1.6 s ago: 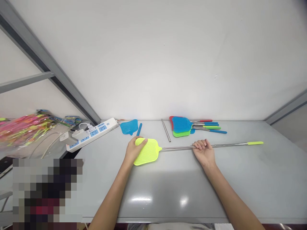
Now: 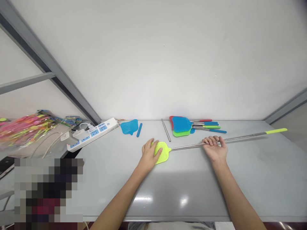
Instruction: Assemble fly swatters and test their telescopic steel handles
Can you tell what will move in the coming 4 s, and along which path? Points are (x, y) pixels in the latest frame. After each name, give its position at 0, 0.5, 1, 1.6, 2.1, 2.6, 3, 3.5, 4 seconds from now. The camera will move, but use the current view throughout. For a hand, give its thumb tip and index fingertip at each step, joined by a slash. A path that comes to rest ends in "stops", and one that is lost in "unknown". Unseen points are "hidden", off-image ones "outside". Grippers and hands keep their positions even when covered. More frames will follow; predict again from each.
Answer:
left hand: (161, 150)/(160, 142) (161, 148)/(156, 139) (160, 148)/(155, 140) (161, 149)/(155, 140) (161, 149)/(155, 140) (161, 149)/(155, 140) (161, 149)/(155, 140) (160, 148)/(155, 140) (157, 146)/(152, 139)
right hand: (219, 137)/(219, 141) (220, 137)/(221, 146) (215, 138)/(217, 147) (215, 138)/(216, 148) (210, 139)/(211, 148) (208, 140)/(210, 149) (207, 140)/(209, 149) (207, 139)/(208, 148) (206, 138)/(209, 146)

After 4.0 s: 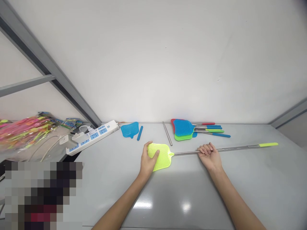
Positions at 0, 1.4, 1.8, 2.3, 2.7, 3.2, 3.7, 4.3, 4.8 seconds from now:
left hand: (158, 151)/(153, 143) (164, 156)/(167, 151) (160, 156)/(166, 151) (163, 154)/(168, 152) (166, 159)/(169, 154) (166, 158)/(166, 151) (166, 158)/(167, 151) (165, 156)/(167, 150) (164, 154)/(166, 148)
right hand: (209, 143)/(212, 151) (212, 144)/(215, 149) (213, 144)/(216, 148) (215, 146)/(216, 149) (214, 146)/(216, 153) (210, 144)/(211, 154) (205, 145)/(207, 154) (202, 142)/(205, 150) (221, 139)/(225, 143)

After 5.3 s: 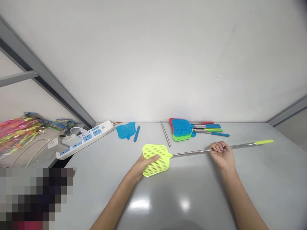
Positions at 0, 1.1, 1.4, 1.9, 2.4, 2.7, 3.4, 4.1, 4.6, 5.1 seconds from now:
neon yellow fly swatter with steel handle: (196, 152) (193, 154) (192, 156) (192, 156) (192, 157) (193, 157) (194, 159) stops
right hand: (221, 142)/(226, 147) (211, 146)/(215, 151) (210, 148)/(214, 153) (210, 149)/(213, 154) (210, 150)/(213, 156) (210, 151)/(213, 157) (209, 151)/(212, 158) unknown

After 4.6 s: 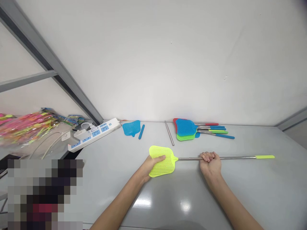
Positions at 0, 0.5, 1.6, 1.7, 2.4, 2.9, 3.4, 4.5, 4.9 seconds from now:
right hand: (211, 152)/(214, 158) (209, 152)/(213, 158) (209, 151)/(212, 158) (210, 151)/(212, 158) (209, 151)/(211, 158) (209, 151)/(210, 158) (206, 151)/(208, 157) (203, 150)/(205, 156) (203, 150)/(204, 156)

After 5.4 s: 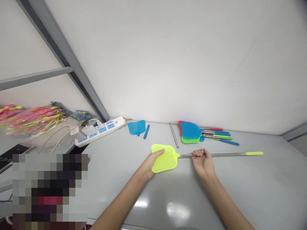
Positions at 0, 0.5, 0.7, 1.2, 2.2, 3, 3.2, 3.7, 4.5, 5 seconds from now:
neon yellow fly swatter with steel handle: (195, 155) (196, 152) (197, 152) (187, 153) (183, 153) (179, 156) (182, 160) (181, 163) (179, 163) (179, 162)
left hand: (164, 150)/(168, 152) (156, 143)/(160, 144) (150, 139)/(158, 142) (172, 153)/(175, 147) (160, 148)/(163, 150) (151, 148)/(160, 150) (156, 153)/(165, 156) (154, 159)/(164, 159) (154, 157)/(165, 158) (164, 156)/(172, 157)
right hand: (203, 149)/(205, 154) (213, 148)/(214, 148) (214, 150)/(217, 148) (206, 150)/(206, 147) (210, 151)/(210, 149) (206, 152)/(209, 161) (210, 153)/(212, 162) (209, 156)/(210, 166) (207, 156)/(208, 166) (205, 154)/(208, 163)

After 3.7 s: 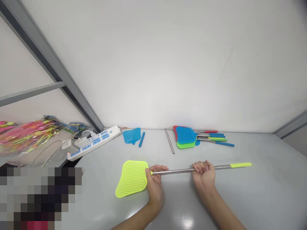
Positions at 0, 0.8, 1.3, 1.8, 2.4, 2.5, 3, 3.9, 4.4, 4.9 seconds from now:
left hand: (149, 168)/(160, 168) (149, 167)/(161, 167) (159, 165)/(168, 165) (155, 161)/(166, 160) (149, 160)/(159, 155) (149, 159)/(160, 157) (146, 156)/(148, 169) (149, 160)/(150, 173) (151, 162)/(153, 176) (153, 162)/(155, 175)
right hand: (205, 160)/(207, 171) (203, 161)/(206, 171) (201, 159)/(205, 168) (201, 159)/(205, 168) (200, 159)/(203, 165) (202, 158)/(204, 164) (199, 159)/(201, 170) (196, 163)/(198, 175) stops

